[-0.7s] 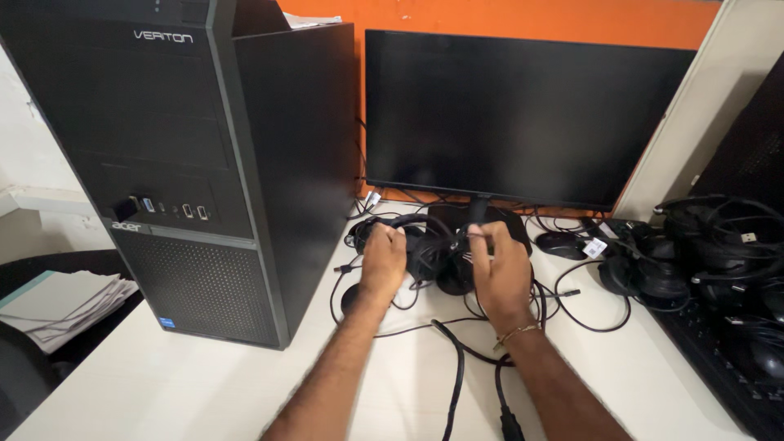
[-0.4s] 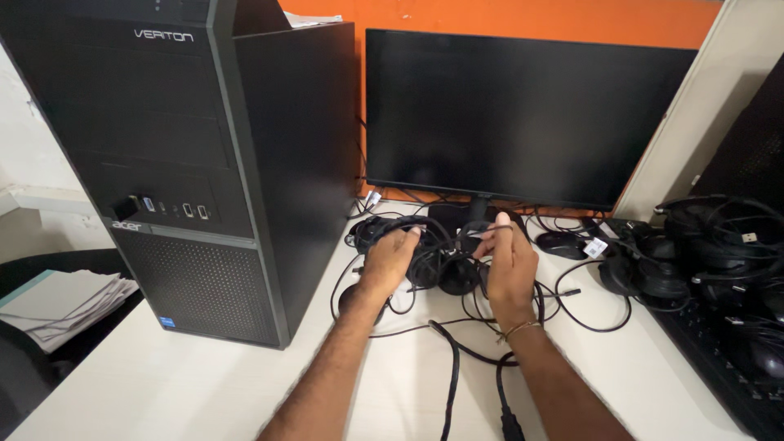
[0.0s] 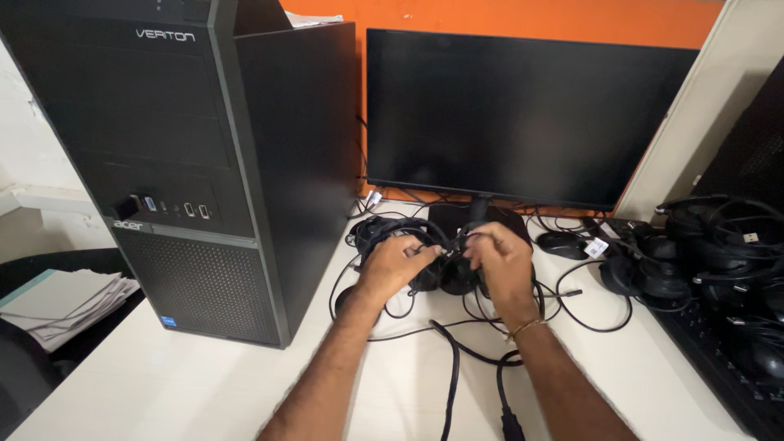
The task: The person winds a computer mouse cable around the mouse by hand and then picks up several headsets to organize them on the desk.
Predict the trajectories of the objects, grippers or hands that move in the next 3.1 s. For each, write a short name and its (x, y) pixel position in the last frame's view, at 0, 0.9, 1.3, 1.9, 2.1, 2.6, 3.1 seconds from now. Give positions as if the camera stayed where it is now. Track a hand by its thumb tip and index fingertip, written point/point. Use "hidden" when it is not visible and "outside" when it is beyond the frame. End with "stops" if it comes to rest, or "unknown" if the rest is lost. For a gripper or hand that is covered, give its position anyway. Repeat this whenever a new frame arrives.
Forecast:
black wired headset: (402, 252) (397, 256) (394, 254) (388, 254) stops
left hand: (438, 251)/(421, 262) (420, 242)/(423, 243) (417, 237)/(422, 235) (406, 249)/(412, 246) (403, 247)/(410, 241) stops
right hand: (478, 236)/(468, 242) (444, 254)/(450, 228) (449, 245)/(458, 238) (470, 239)/(475, 225) (475, 236)/(476, 218) (488, 228)/(484, 219) (486, 233)/(479, 226)

